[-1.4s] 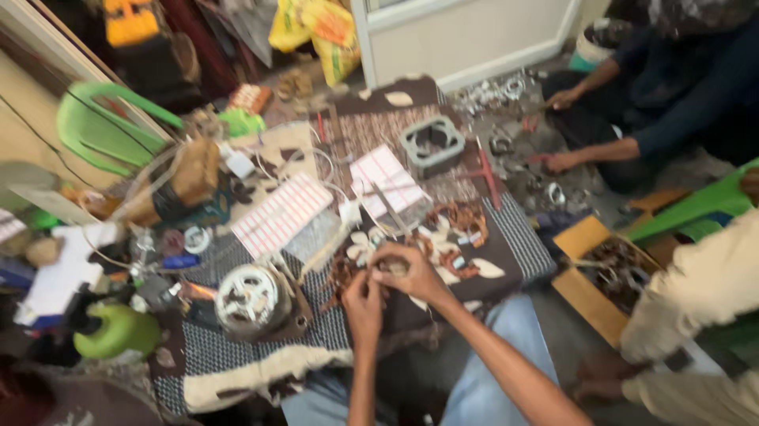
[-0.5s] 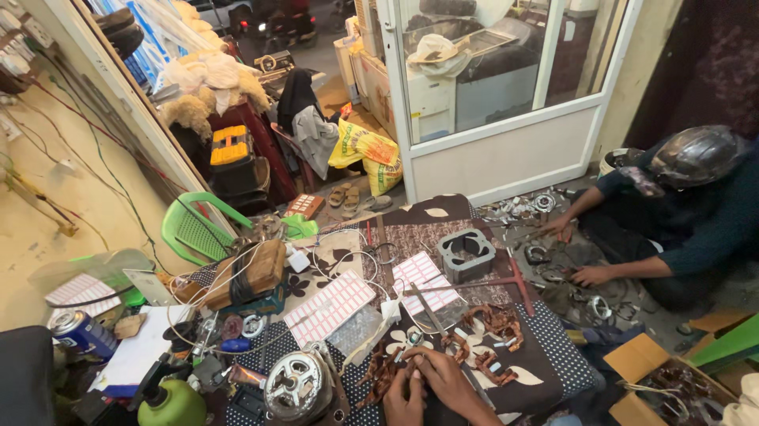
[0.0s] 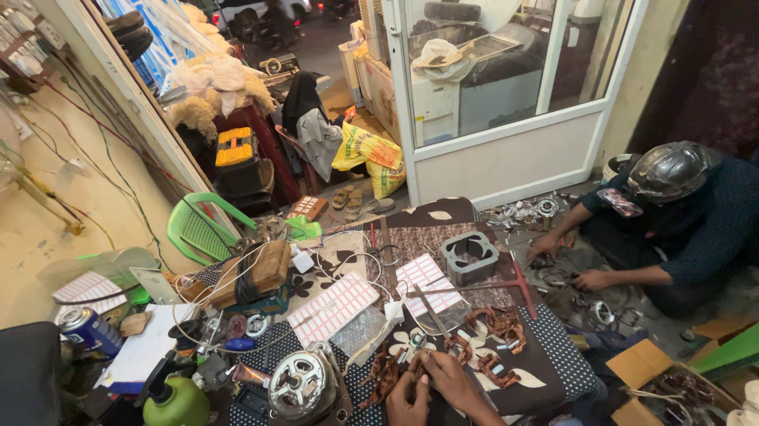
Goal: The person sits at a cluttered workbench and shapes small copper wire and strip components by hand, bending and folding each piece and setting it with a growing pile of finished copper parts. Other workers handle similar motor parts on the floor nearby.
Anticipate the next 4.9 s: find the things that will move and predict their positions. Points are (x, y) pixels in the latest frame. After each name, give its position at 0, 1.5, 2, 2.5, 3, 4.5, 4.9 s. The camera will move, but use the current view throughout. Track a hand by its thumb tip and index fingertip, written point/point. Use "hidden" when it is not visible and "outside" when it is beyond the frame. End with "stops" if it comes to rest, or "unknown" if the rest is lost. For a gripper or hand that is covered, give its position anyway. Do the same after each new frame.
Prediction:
small copper wire coil: (421, 362) (421, 363) (455, 347) (452, 347) (449, 347) (436, 347) (441, 353)
left hand: (426, 370)/(427, 371) (409, 369)/(426, 365) (426, 382)/(429, 378) (417, 400)/(413, 390) outside (428, 364)/(428, 367) (426, 362)/(429, 365)
right hand: (422, 355)/(417, 369) (418, 353)/(417, 357) outside (431, 349)/(433, 349) (438, 347)/(430, 357) (434, 351)/(423, 335) (431, 351)/(433, 347)

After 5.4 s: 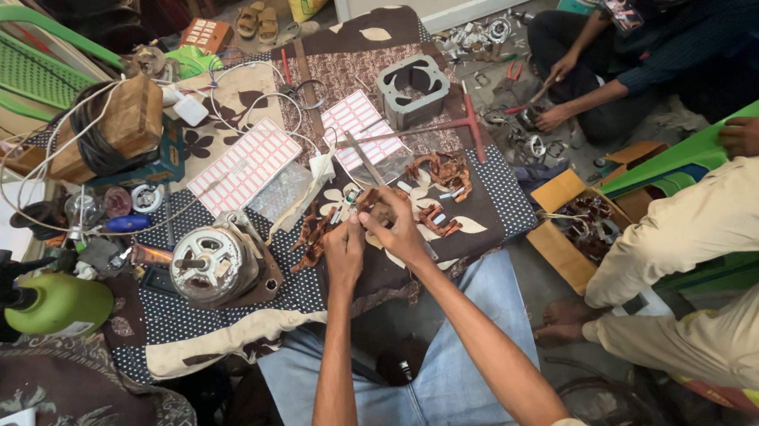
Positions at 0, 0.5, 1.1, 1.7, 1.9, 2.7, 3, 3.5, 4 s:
left hand: (352, 216)/(359, 239) (349, 217)/(358, 238) (347, 214)/(359, 228) (349, 217)/(356, 222) (351, 218)/(356, 222) (374, 224)/(370, 226) (371, 225)/(366, 227) (371, 224)/(368, 226) (352, 220)/(358, 227)
right hand: (361, 216)/(360, 200) (358, 219)/(358, 206) (353, 214)/(356, 208) (355, 216)/(359, 210) (360, 209)/(356, 192) (373, 211)/(358, 186) (368, 213)/(357, 191) (373, 203)/(355, 190) (363, 216)/(353, 197)

